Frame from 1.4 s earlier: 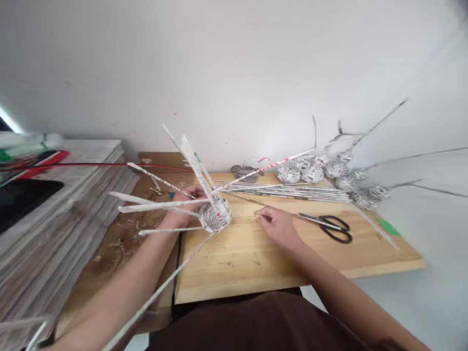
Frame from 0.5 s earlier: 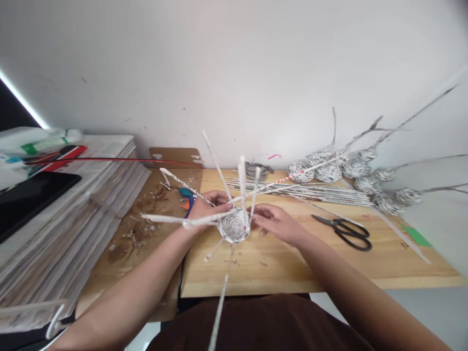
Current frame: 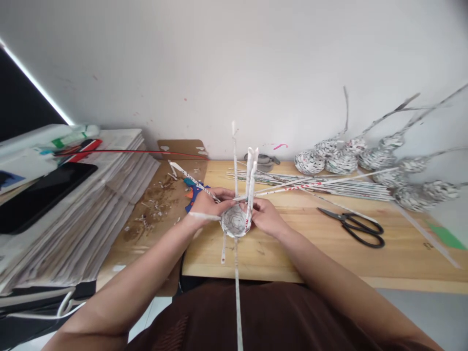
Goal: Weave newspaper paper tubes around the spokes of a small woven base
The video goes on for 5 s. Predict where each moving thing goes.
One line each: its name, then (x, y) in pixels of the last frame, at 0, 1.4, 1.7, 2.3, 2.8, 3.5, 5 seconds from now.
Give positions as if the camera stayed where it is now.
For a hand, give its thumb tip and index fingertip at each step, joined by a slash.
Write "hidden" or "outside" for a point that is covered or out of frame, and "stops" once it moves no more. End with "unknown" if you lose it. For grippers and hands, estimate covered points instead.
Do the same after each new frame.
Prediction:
left hand: (236, 202)/(236, 197) (228, 223)/(229, 215) (228, 219)/(227, 213) (228, 213)/(226, 213) (232, 211)/(231, 210) (233, 208)/(231, 208) (230, 211)/(231, 210)
right hand: (236, 206)/(236, 209) (242, 202)/(246, 201) (243, 202)/(247, 202) (238, 205)/(241, 202) (236, 209)/(238, 206) (235, 211)/(238, 209) (240, 210)/(242, 207)

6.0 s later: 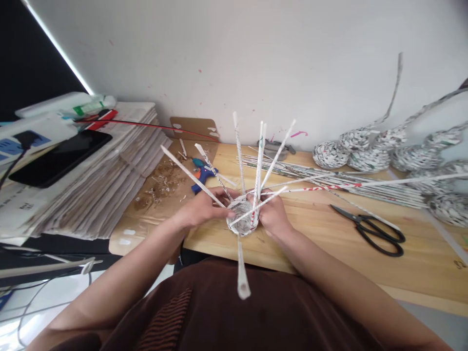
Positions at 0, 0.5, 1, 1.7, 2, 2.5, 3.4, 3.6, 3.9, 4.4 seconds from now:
woven newspaper base with paper tube spokes: (242, 216) (240, 221) (238, 221) (240, 230) (240, 231) (238, 235) (241, 250) (242, 252) stops
left hand: (236, 214)/(240, 198) (243, 203)/(238, 199) (236, 201)/(229, 202) (241, 209)/(239, 209) (241, 211)/(240, 209) (244, 215)/(239, 213) (245, 228)/(237, 227) (246, 230)/(239, 230) (247, 231)/(245, 233) (247, 231)/(250, 233)
right hand: (245, 196)/(249, 198) (240, 201)/(249, 206) (261, 200)/(246, 202) (246, 238)/(243, 213) (246, 236)/(242, 213) (245, 236)/(237, 225) (246, 219)/(250, 217) (253, 214)/(263, 207) (262, 205)/(266, 203) (258, 238)/(256, 224)

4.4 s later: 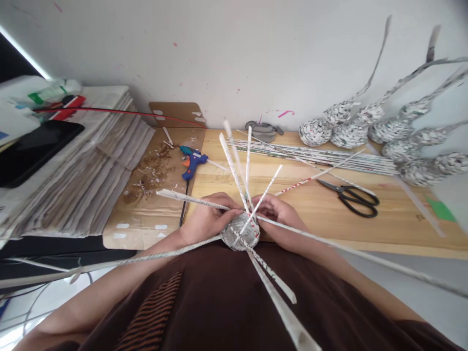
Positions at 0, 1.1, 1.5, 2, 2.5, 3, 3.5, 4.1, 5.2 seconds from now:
left hand: (241, 210)/(244, 212) (243, 213)/(241, 212) (242, 210)/(241, 213) (232, 215)/(232, 213) (241, 214)/(233, 211) (238, 213)/(236, 210) (235, 201)/(235, 200) (241, 205)/(239, 205) (235, 207)/(240, 210)
right hand: (251, 215)/(249, 203) (253, 216)/(247, 218) (247, 213)/(244, 211) (243, 216)/(240, 218) (244, 214)/(241, 219) (246, 210)/(245, 221) (243, 205)/(242, 205) (265, 182)/(269, 177) (255, 197)/(251, 203)

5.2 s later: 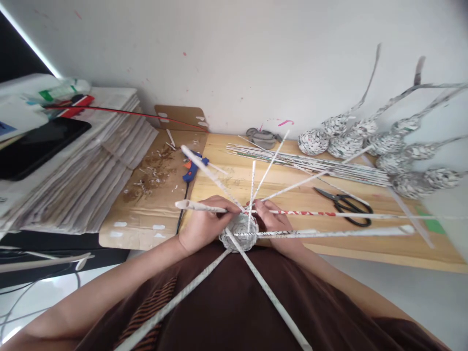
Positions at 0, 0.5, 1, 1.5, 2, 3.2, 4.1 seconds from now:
woven newspaper base with paper tube spokes: (239, 233) (237, 238) (238, 241) (232, 211) (236, 198) stops
left hand: (233, 211)/(238, 213) (235, 219)/(238, 218) (237, 217)/(244, 217) (229, 191)/(230, 194) (233, 179)/(231, 180) (233, 182)/(235, 177) (235, 182)/(236, 177)
right hand: (253, 201)/(249, 207) (249, 215)/(250, 216) (246, 221)/(247, 220) (248, 196)/(243, 190) (234, 180)/(234, 180) (240, 176)/(238, 178) (238, 179)/(236, 183)

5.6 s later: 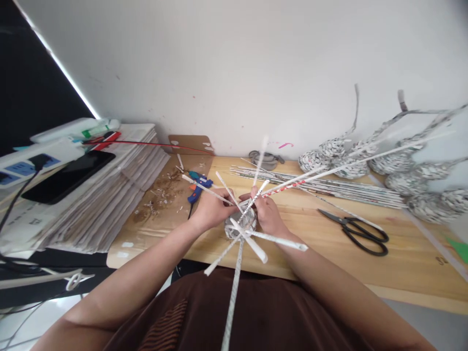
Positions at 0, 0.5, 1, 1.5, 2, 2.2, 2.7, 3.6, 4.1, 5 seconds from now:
left hand: (237, 207)/(232, 209) (239, 210)/(238, 205) (241, 208)/(237, 206) (236, 202)/(237, 203) (235, 203)/(241, 204) (235, 202)/(242, 201) (234, 202)/(242, 201) (243, 202)/(248, 203) (245, 204)/(245, 203) (233, 207)/(236, 206)
right hand: (248, 192)/(243, 209) (240, 205)/(247, 209) (254, 190)/(257, 193) (252, 201)/(248, 197) (239, 207)/(243, 198) (239, 207)/(243, 196) (246, 209)/(245, 196) (248, 203)/(246, 201) (249, 204)/(251, 202) (240, 217)/(233, 212)

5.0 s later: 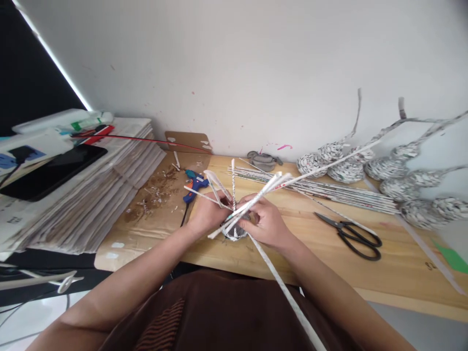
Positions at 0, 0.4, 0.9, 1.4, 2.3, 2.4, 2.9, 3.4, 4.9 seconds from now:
left hand: (230, 207)/(233, 207) (233, 205)/(232, 205) (232, 207)/(233, 208) (230, 206)/(234, 208) (228, 204)/(229, 205) (229, 205)/(230, 206) (229, 206)/(234, 208) (229, 218)/(238, 205) (229, 210)/(230, 210)
right hand: (237, 219)/(230, 214) (258, 198)/(257, 195) (257, 194)/(260, 187) (241, 215)/(243, 220) (250, 197)/(248, 208) (249, 198)/(247, 204) (242, 204)/(241, 203) (240, 205)/(242, 206) (236, 209)/(237, 210)

